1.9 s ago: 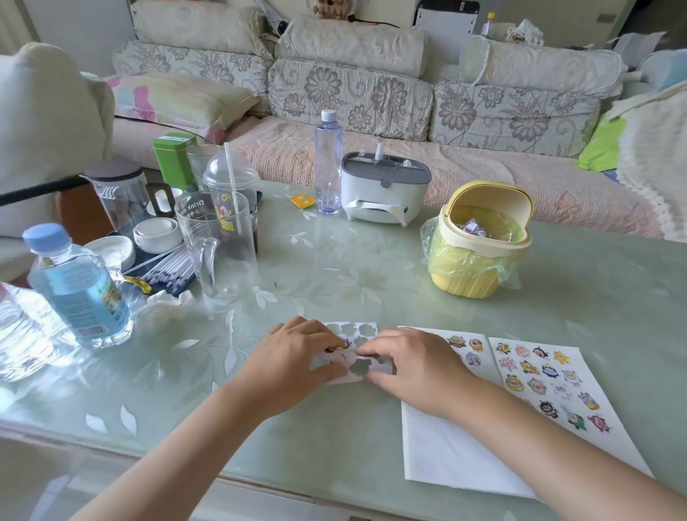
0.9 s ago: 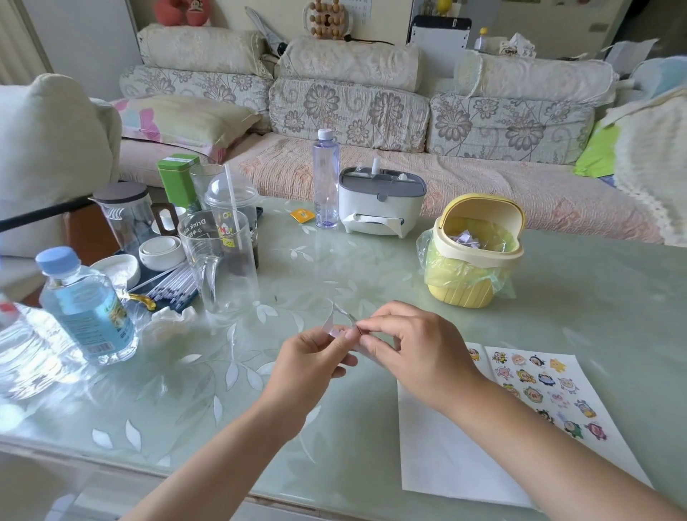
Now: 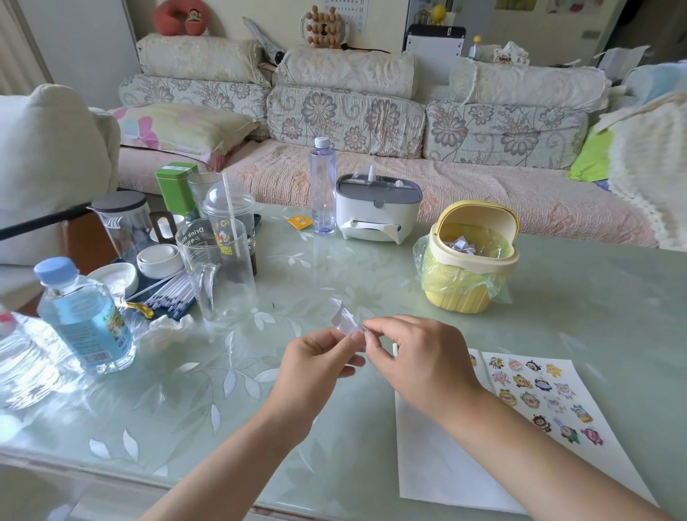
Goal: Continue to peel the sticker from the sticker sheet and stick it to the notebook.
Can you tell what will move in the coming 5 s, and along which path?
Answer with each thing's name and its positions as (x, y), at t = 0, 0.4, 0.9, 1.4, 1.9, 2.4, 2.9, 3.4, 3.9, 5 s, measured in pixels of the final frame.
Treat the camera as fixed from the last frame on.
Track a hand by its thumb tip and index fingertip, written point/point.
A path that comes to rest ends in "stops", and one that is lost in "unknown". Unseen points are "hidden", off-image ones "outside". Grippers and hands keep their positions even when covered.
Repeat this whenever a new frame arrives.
white cartoon sticker sheet: (347, 322) (343, 322) (345, 318) (345, 328) (358, 345) (364, 361) (365, 369) (353, 400) (344, 379) (337, 379)
left hand: (357, 335)/(366, 345) (352, 332)/(361, 338) (354, 330)/(364, 343) (355, 332)/(353, 353) (345, 313)/(361, 336) (362, 328)/(368, 331) (359, 331)/(363, 338) (346, 362)/(335, 349) (330, 378)/(328, 375) (333, 359)/(311, 347)
right hand: (373, 329)/(369, 331) (357, 333)/(357, 329) (365, 333)/(364, 333) (367, 336)/(366, 342) (363, 339)/(350, 321) (368, 328)/(358, 321) (377, 321)/(384, 336) (355, 365)/(368, 374) (376, 389)/(364, 391) (345, 338)/(355, 354)

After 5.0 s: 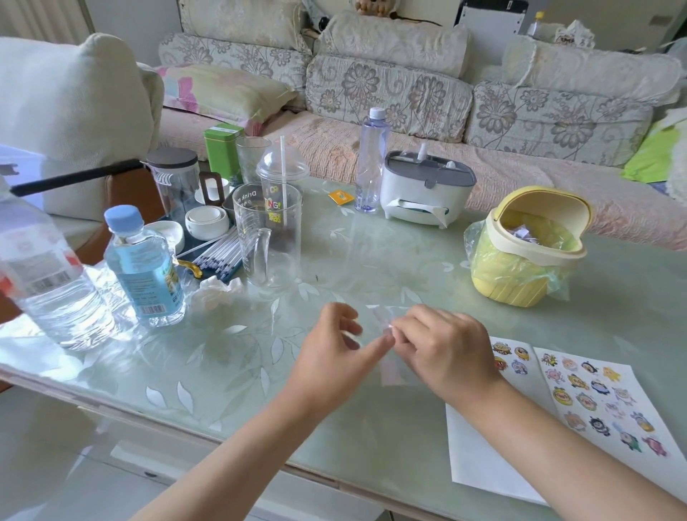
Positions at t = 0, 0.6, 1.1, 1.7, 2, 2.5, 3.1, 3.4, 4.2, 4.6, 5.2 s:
white cartoon sticker sheet: (391, 357) (391, 362) (397, 342) (396, 349) (395, 348) (411, 366) (437, 345) stops
pink cartoon sticker: hidden hidden hidden hidden hidden (419, 348) (468, 319) (493, 320) (530, 302) (537, 300) (526, 307)
left hand: (389, 336)/(364, 322) (381, 329)/(381, 345) (374, 335)/(374, 326) (373, 358)/(385, 346) (369, 359)/(393, 355) (382, 338)/(402, 337) (470, 320)/(465, 317) (498, 318)/(497, 312) (533, 299)/(534, 308) (545, 300)/(545, 308) (530, 306)/(529, 317)
right hand: (401, 317)/(409, 334) (401, 319)/(404, 334) (394, 344)/(400, 355) (397, 357)/(396, 366) (394, 360)/(399, 374) (431, 351)/(419, 347) (486, 314)/(476, 315) (497, 320)/(502, 325) (539, 297)/(537, 310) (544, 297)/(541, 310) (535, 306)/(533, 313)

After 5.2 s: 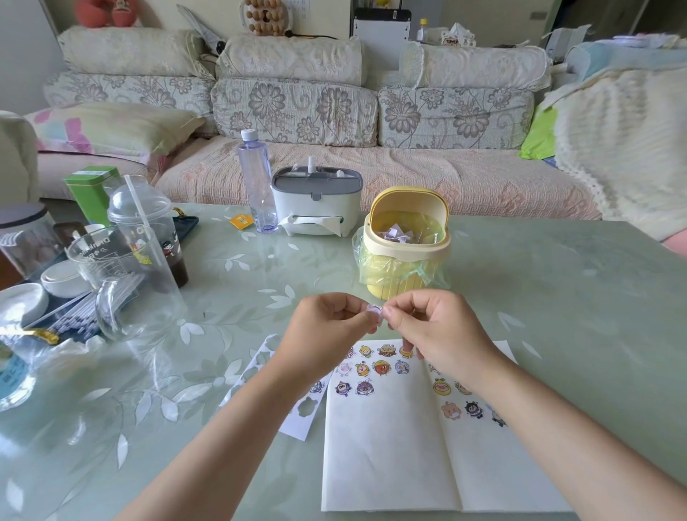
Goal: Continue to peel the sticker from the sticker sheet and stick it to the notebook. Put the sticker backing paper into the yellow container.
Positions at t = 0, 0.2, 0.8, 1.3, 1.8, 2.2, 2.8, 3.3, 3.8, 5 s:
pink cartoon sticker: (375, 312) (375, 312) (379, 308) (381, 302) (379, 312) (383, 314) (379, 316) (382, 312) (380, 304) (342, 272)
left hand: (377, 311)/(376, 322) (378, 310)/(377, 322) (380, 305)/(379, 312) (377, 306)/(383, 314) (373, 312)/(376, 325) (374, 313)/(377, 324) (374, 311)/(377, 325) (375, 311)/(380, 324) (383, 304)/(381, 317) (331, 270)/(341, 279)
right hand: (385, 309)/(381, 317) (386, 308)/(380, 318) (388, 303)/(378, 316) (391, 301)/(384, 315) (386, 314)/(383, 322) (389, 309)/(382, 320) (384, 309)/(378, 315) (388, 305)/(380, 316) (384, 302)/(380, 307) (404, 220)/(402, 212)

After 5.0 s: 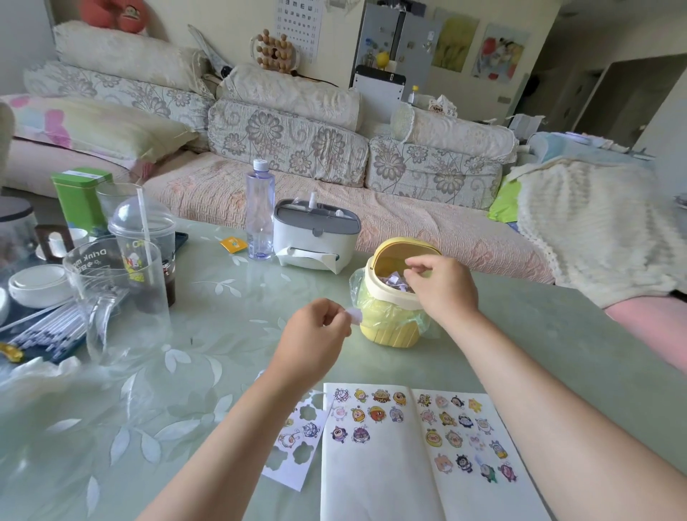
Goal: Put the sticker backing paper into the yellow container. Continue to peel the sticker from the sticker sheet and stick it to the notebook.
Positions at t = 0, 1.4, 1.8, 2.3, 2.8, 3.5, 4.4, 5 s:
pink cartoon sticker: (353, 316) (386, 366) (394, 394) (388, 435) (380, 438) (383, 442) stops
left hand: (344, 313)/(352, 323) (393, 362)/(379, 378) (383, 387)/(382, 405) (378, 445)/(384, 403) (377, 446)/(383, 401) (371, 468)/(386, 444) (391, 477)/(387, 443) (380, 459)/(380, 450)
right hand: (408, 270)/(406, 262) (409, 359)/(396, 366) (394, 388)/(403, 399) (384, 429)/(392, 442) (379, 431)/(391, 435) (406, 476)/(384, 440) (404, 485)/(391, 449) (411, 482)/(394, 465)

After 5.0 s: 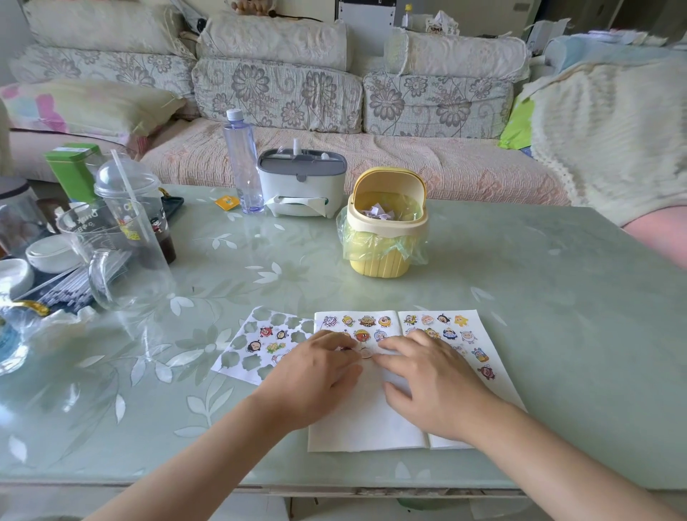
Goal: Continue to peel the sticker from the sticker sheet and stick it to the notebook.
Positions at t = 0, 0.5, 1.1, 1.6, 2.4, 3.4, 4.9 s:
white cartoon sticker sheet: (263, 345) (279, 350) (271, 344) (262, 302) (257, 305) (277, 346) (279, 347)
purple and white cartoon sticker: hidden (301, 349) (297, 332) (294, 317) (273, 315) hidden (290, 357)
left hand: (359, 365)/(364, 361) (272, 344)/(281, 320) (256, 350)/(261, 325) (267, 322)/(269, 335) (280, 322)/(280, 326) (273, 357)/(288, 339) (272, 344)/(282, 323)
right hand: (389, 382)/(378, 373) (317, 349)/(304, 338) (298, 342)/(288, 338) (298, 322)/(291, 319) (282, 314)/(275, 317) (286, 354)/(292, 357) (301, 351)/(293, 358)

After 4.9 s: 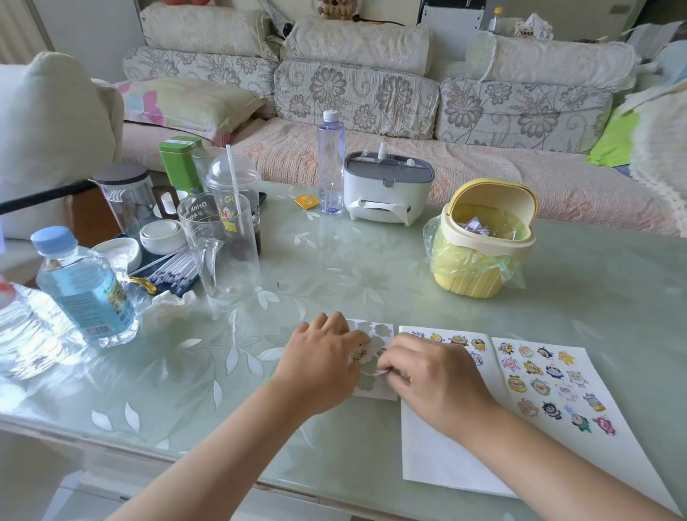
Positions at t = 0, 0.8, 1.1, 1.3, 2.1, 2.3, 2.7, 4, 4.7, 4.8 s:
white cartoon sticker sheet: (369, 359) (352, 348) stops
purple and white cartoon sticker: (383, 372) (430, 308) (451, 314) (459, 317) (475, 304) (477, 305) (481, 307) (473, 315) (478, 295) (476, 296)
left hand: (361, 354)/(371, 333) (432, 315)/(428, 307) (449, 312)/(448, 317) (456, 315)/(455, 321) (470, 307)/(470, 315) (472, 305)/(472, 313) (478, 300)/(481, 309) (473, 314)/(470, 323) (476, 303)/(483, 309) (475, 303)/(479, 313)
right hand: (395, 367)/(386, 373) (442, 312)/(439, 323) (453, 315)/(452, 325) (462, 318)/(462, 326) (483, 301)/(482, 312) (480, 307)/(481, 315) (486, 299)/(483, 314) (479, 320)/(484, 335) (490, 299)/(480, 309) (488, 302)/(481, 309)

